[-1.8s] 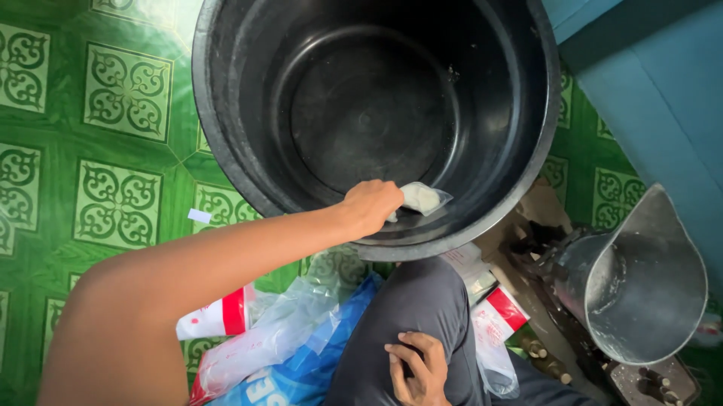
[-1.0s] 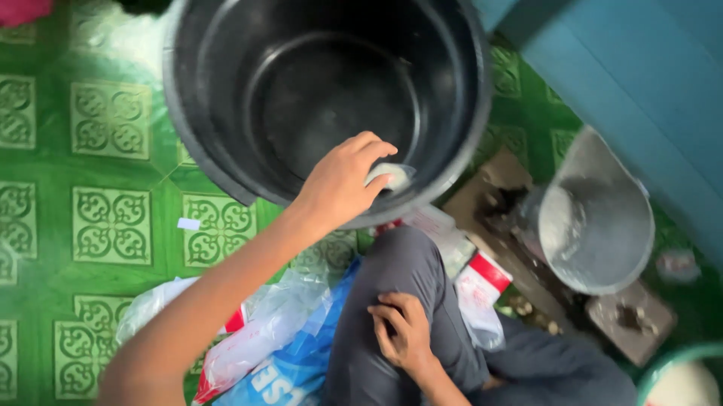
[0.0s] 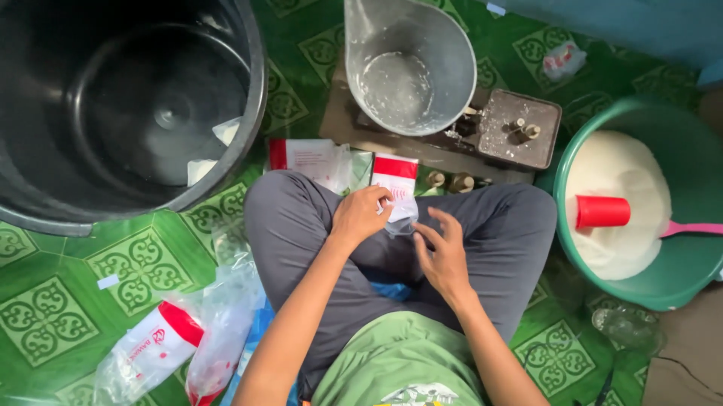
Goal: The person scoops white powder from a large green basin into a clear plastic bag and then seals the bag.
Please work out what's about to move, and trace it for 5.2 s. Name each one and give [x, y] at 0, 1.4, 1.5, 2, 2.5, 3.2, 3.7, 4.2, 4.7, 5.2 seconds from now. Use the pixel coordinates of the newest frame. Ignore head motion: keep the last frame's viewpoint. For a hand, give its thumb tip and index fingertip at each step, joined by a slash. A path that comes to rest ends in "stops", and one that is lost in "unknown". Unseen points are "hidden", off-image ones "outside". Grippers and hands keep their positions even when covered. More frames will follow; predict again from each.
clear plastic bag: hidden hidden hidden hidden [390, 211] [426, 192] [415, 193] [386, 198] [390, 198] [405, 191]
left hand: [388, 208]/[389, 202] [382, 204]/[384, 196] [382, 204]/[384, 196] [380, 202]/[381, 196] [380, 204]/[381, 195] [392, 202]/[391, 196] [382, 189]/[381, 186] [386, 195]/[382, 191] [386, 196]/[384, 188] [397, 210]/[406, 216]
right hand: [418, 234]/[416, 223] [437, 205]/[450, 179] [426, 207]/[427, 192] [385, 216]/[388, 207] [395, 222]/[399, 218] [473, 176]/[470, 181] [457, 188]/[455, 187] [378, 204]/[392, 185] [405, 194]/[412, 187] [427, 206]/[429, 212]

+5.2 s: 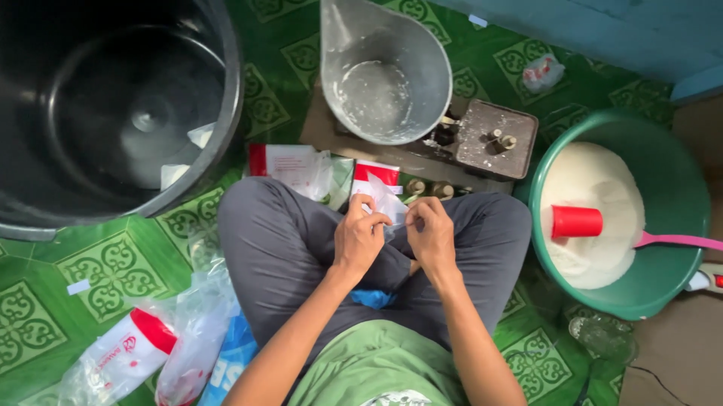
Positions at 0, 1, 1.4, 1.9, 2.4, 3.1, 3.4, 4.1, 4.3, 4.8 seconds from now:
clear plastic bag: [386, 203] [568, 228] [581, 209] [602, 213] [613, 234] [616, 233] [608, 236] [640, 227] [649, 227] [672, 229]
red plastic cup: [576, 222] [637, 227] [617, 229] [670, 223] [660, 234] [695, 242] [690, 243] outside outside outside
left hand: [379, 221]/[388, 228] [568, 242]/[583, 227] [580, 235]/[600, 227] [597, 235]/[619, 225] [613, 233]/[625, 222] [625, 233]/[630, 218] [618, 235]/[616, 218] [649, 239]/[648, 221] [659, 241]/[660, 222] [675, 245]/[685, 219]
right hand: [409, 219]/[410, 225] [617, 232]/[623, 226] [594, 240]/[632, 222] [640, 230]/[680, 216] [660, 238]/[680, 225] [696, 244]/[716, 228] [685, 243]/[707, 231] [708, 245]/outside [714, 247]/outside outside

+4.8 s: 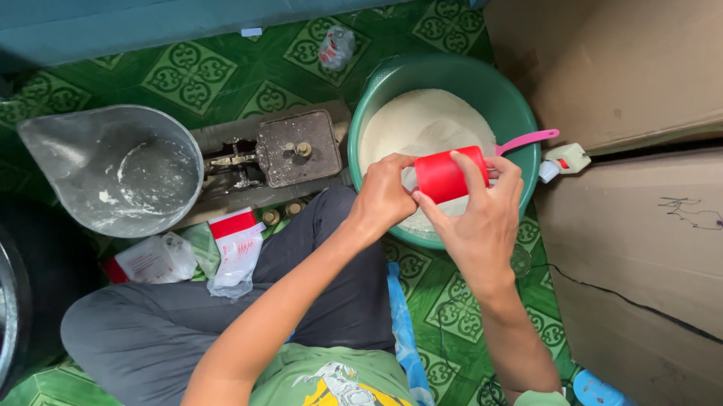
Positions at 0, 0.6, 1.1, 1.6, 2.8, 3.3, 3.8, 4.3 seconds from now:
clear plastic bag: [409, 179] [393, 192] [394, 188] [401, 182] [417, 176] [416, 174] [397, 180] [307, 212]
red plastic cup: [451, 175] [476, 170] [445, 181] [473, 168] [459, 166] [469, 164] [447, 183] [441, 183]
left hand: [414, 194]/[418, 162] [391, 201]/[399, 171] [387, 197]/[394, 171] [402, 189]/[409, 164] [423, 189]/[428, 158] [417, 185]/[420, 154] [388, 197]/[394, 164] [298, 234]/[300, 190]
right hand: [418, 197]/[455, 157] [465, 179]/[494, 159] [437, 183]/[453, 168] [477, 174]/[492, 152] [427, 189]/[473, 141] [441, 183]/[491, 138] [426, 197]/[459, 168] [399, 196]/[420, 180]

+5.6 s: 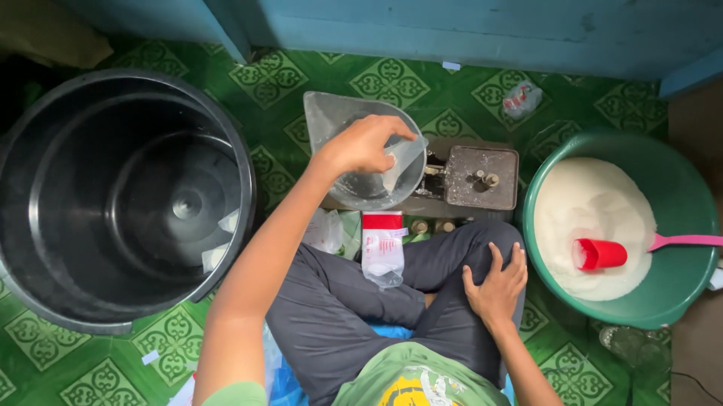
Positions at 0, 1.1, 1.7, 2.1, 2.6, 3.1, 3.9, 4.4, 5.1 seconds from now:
clear plastic bag: [399, 161] [412, 160] [413, 163] [416, 179] [414, 197] [418, 227] [406, 261] [402, 244] [388, 163]
left hand: [389, 158]/[410, 137] [405, 176]/[413, 146] [403, 157]/[402, 159] [406, 155]/[402, 165] [401, 183]/[400, 186] [349, 233]/[367, 204] [358, 240]/[372, 279] [350, 216]/[394, 208] [368, 175]/[365, 164]
right hand: [466, 268]/[493, 244] [466, 268]/[492, 243] [474, 268]/[500, 242] [461, 218]/[482, 189] [422, 196]/[430, 182] [421, 237]/[419, 227] [414, 276]/[404, 263] [404, 248]/[398, 239] [403, 150]/[400, 146]

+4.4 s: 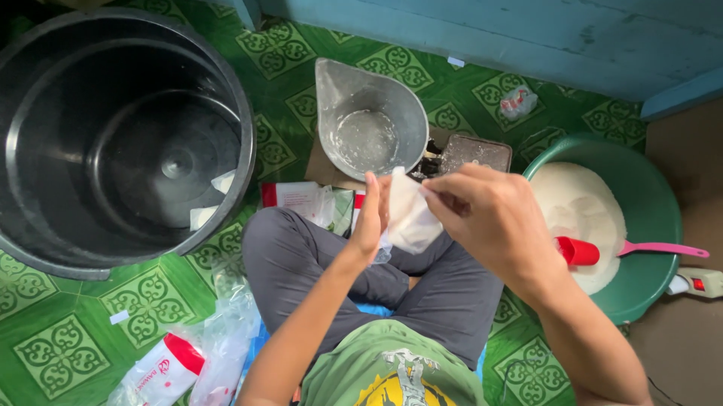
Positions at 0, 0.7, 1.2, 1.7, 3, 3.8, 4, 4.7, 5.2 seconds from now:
clear plastic bag: [410, 214] [402, 139] [411, 145] [408, 142] [400, 147] stops
left hand: [366, 178]/[408, 177] [387, 142]/[386, 130] [399, 142]/[402, 133] [405, 142]/[399, 124] [405, 157]/[391, 127] [450, 336]/[450, 295] [451, 339]/[449, 296] [444, 348]/[431, 302] [442, 348]/[429, 302]
right hand: [433, 198]/[429, 188] [427, 119]/[423, 116] [437, 132]/[433, 131] [421, 136]/[425, 124] [411, 132]/[413, 124] [587, 226]/[598, 220] [611, 249]/[642, 250] [601, 259]/[631, 270] [617, 271]/[630, 271]

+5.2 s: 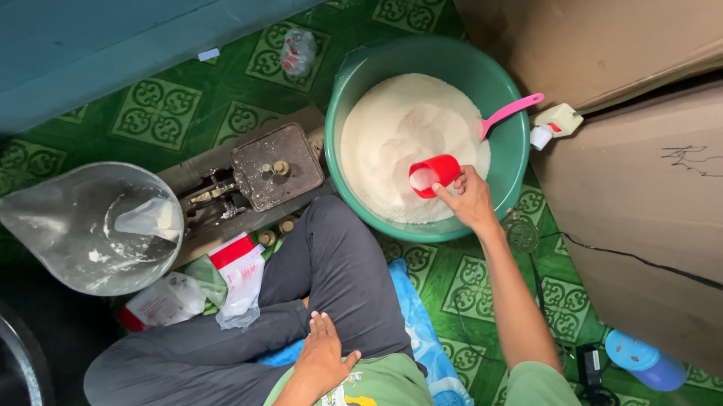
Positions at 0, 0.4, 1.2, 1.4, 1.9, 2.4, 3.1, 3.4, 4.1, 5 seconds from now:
red plastic cup: [435, 175] [440, 170] [338, 147] [297, 147] [226, 160] [216, 165] [211, 162] stops
left hand: [356, 353]/[323, 319] [356, 351]/[324, 317] [319, 348]/[306, 318] [295, 357]/[288, 326] outside outside outside stops
right hand: [437, 189]/[453, 175] [437, 184]/[454, 173] [270, 199]/[282, 174] [199, 216]/[208, 183] [94, 262]/[75, 208] [79, 271]/[46, 219] [69, 275]/[23, 225] [72, 274]/[22, 225] [68, 276]/[16, 228] [64, 276]/[18, 230]

